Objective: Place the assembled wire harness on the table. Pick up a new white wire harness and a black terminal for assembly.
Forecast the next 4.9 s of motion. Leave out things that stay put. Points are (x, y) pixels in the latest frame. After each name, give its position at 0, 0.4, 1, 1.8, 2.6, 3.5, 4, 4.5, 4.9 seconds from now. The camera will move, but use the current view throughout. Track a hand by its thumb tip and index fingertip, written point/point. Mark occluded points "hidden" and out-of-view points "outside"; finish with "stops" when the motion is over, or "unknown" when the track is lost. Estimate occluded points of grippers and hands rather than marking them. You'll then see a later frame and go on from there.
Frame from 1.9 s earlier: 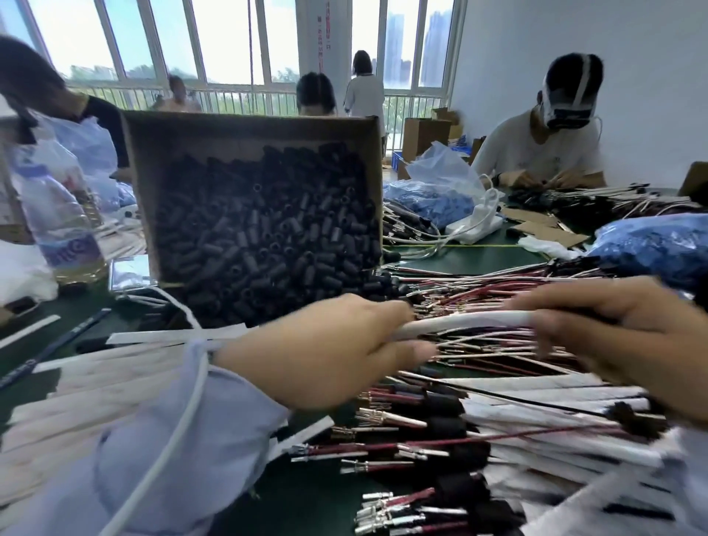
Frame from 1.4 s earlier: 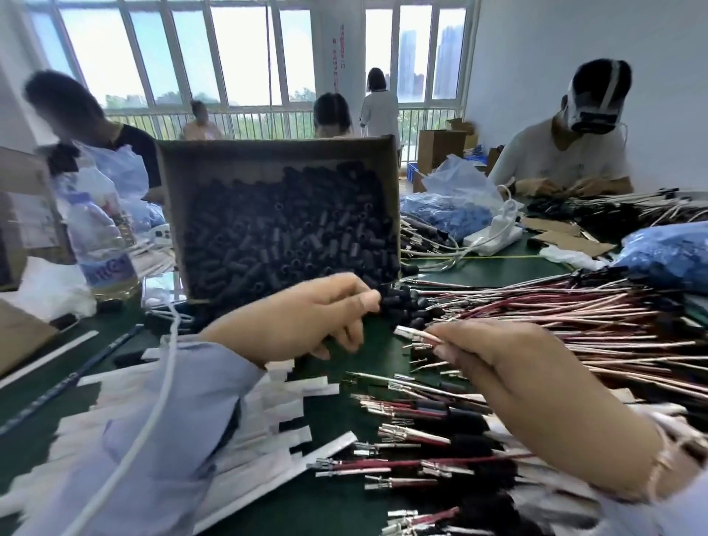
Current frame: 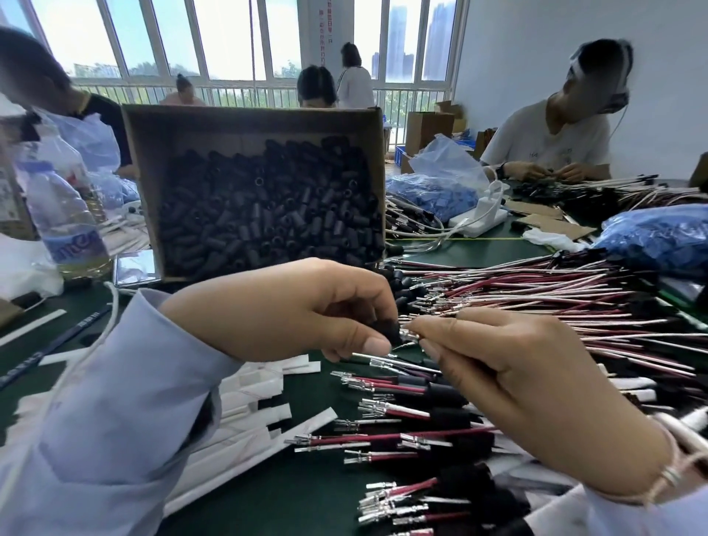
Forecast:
red, white and black wire harness: (426, 332) (429, 321) (433, 303) (472, 393) (472, 393) hidden hidden hidden hidden
white flat sleeve: (677, 431) (684, 428) (648, 375) (512, 376) (512, 376) hidden hidden hidden hidden
black rubber terminal cap: (386, 332) (411, 347) (403, 306) outside outside outside outside outside hidden
red, white and black wire harness: hidden hidden hidden hidden (515, 314) (403, 332) (400, 315) (405, 282) (456, 251)
white flat sleeve: hidden hidden hidden hidden hidden (268, 454) (264, 447) (230, 270) (374, 238)
left hand: (391, 348)/(394, 337) (436, 376)/(419, 362) (421, 271)/(384, 297) (420, 338)/(416, 308) (447, 341)/(441, 351) (408, 308)/(406, 330) (326, 433)/(308, 410) (247, 125)/(259, 105) (384, 241)/(402, 252)
right hand: (428, 343)/(402, 332) (378, 404)/(369, 310) (400, 326)/(400, 302) (454, 314)/(437, 309) (571, 398)/(546, 328) (399, 339)/(411, 344) (399, 312)/(378, 304) (417, 287)/(401, 267) (473, 262)/(455, 236)

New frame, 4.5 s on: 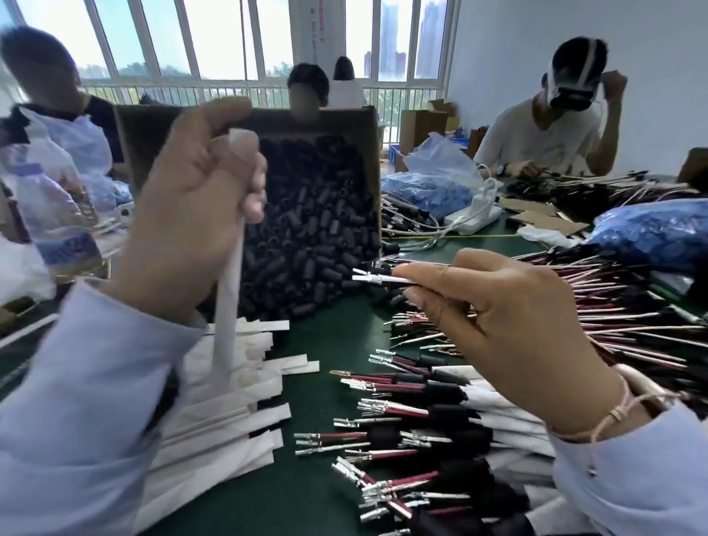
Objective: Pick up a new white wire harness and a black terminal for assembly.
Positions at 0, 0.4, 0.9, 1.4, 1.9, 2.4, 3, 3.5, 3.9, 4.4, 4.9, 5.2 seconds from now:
red, white and black wire harness: (404, 281) (453, 249) (452, 269) (447, 287) (434, 306) (447, 317) (456, 340) (425, 304) (437, 271) (427, 281) (429, 290) (435, 285)
white flat sleeve: (229, 271) (374, 237) (394, 258) (397, 265) (253, 293) (259, 306) (469, 340) (629, 362) (656, 356) hidden hidden hidden
black rubber terminal cap: hidden hidden hidden hidden hidden hidden hidden hidden (341, 250) (379, 291) (382, 277) (383, 280)
left hand: (243, 126)/(255, 105) (382, 240)/(400, 251) (407, 263)/(409, 283) (415, 278)/(408, 286) (383, 278)/(361, 301) (436, 286)/(377, 319) (422, 332)/(404, 359) (280, 265)/(276, 245) (357, 264)/(363, 245) (392, 307)/(406, 284) (369, 284)/(381, 269) (374, 278)/(393, 267)
right hand: (415, 286)/(399, 265) (471, 260)/(452, 234) (468, 284)/(440, 259) (456, 300)/(433, 261) (462, 321)/(458, 338) (444, 329)/(433, 317) (453, 330)/(441, 293) (439, 305)/(427, 305) (447, 281)/(424, 268) (445, 288)/(416, 268) (445, 296)/(423, 293) (453, 290)/(428, 290)

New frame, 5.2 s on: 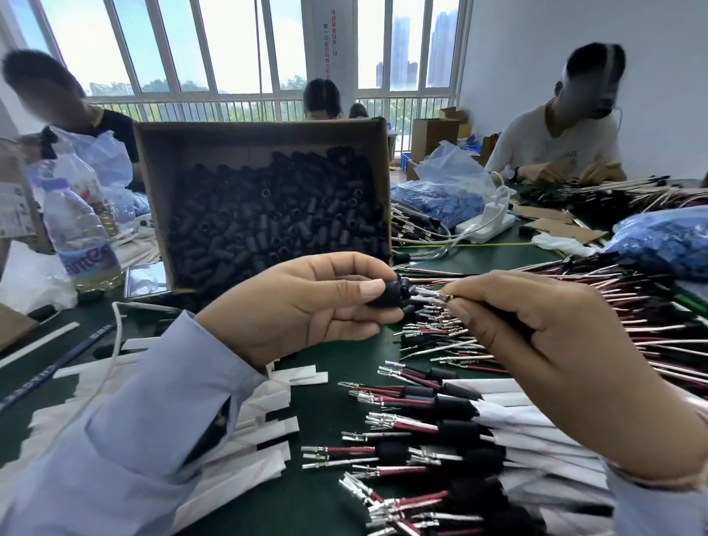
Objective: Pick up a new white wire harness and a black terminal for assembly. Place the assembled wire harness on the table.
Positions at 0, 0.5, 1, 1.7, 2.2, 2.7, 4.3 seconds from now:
red, white and black wire harness: (442, 298) (435, 305) (441, 301) (443, 294) (457, 372) (438, 354) hidden
white flat sleeve: hidden (686, 398) (693, 403) (689, 398) (662, 426) hidden hidden
black rubber terminal cap: (389, 293) (396, 303) (409, 296) (415, 286) (454, 349) hidden hidden
left hand: (380, 291)/(400, 279) (399, 297)/(416, 289) (401, 299)/(419, 288) (408, 294)/(414, 275) (460, 365)/(449, 336) (429, 315)/(387, 329) unknown
right hand: (460, 303)/(435, 303) (450, 304)/(426, 292) (453, 303)/(443, 311) (455, 300)/(425, 278) (431, 388)/(413, 343) (423, 363)/(454, 373) unknown

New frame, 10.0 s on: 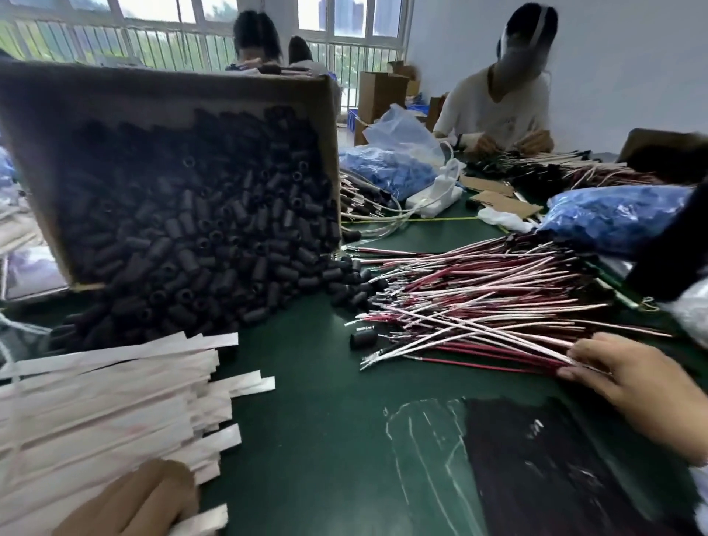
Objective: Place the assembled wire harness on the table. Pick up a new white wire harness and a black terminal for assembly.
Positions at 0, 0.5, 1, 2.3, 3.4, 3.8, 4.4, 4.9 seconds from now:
red, white and black wire harness: (520, 345) (492, 367) (450, 402) (369, 349) (364, 415) (371, 449) (350, 419) (395, 430)
white flat sleeve: hidden hidden (229, 467) (327, 347) (324, 419) (321, 467) (311, 432) (146, 464)
white flat sleeve: hidden hidden (239, 443) (295, 346) (289, 392) (307, 415) (294, 395) (350, 418)

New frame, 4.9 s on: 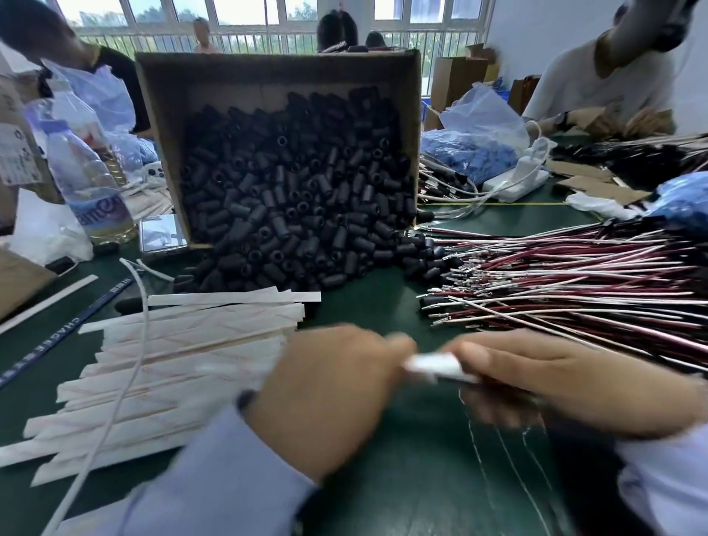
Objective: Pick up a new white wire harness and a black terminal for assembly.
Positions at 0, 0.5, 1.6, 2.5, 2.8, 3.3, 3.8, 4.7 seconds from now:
red, white and black wire harness: (476, 380) (498, 356) (450, 334) (522, 305) (475, 312) (469, 328) (461, 328) (479, 336)
white flat sleeve: (260, 372) (246, 351) outside outside outside outside outside outside
white flat sleeve: (431, 364) (451, 341) (396, 296) (379, 327) (369, 399) (367, 403) (363, 397) (384, 407)
black rubber terminal cap: hidden hidden hidden (445, 253) (428, 324) (429, 328) (420, 329) (434, 324)
left hand: (419, 356)/(398, 357) (450, 332)/(414, 332) (415, 314)/(381, 338) (443, 240)/(469, 229) (422, 314)/(441, 325) (429, 318)/(445, 333) (436, 334)/(426, 318) (448, 337)/(445, 319)
right hand: (458, 347)/(430, 376) (500, 375)/(479, 374) (470, 336)/(464, 354) (520, 298)/(499, 287) (485, 322)/(468, 303) (481, 330)/(460, 317) (472, 336)/(455, 320) (478, 345)/(472, 322)

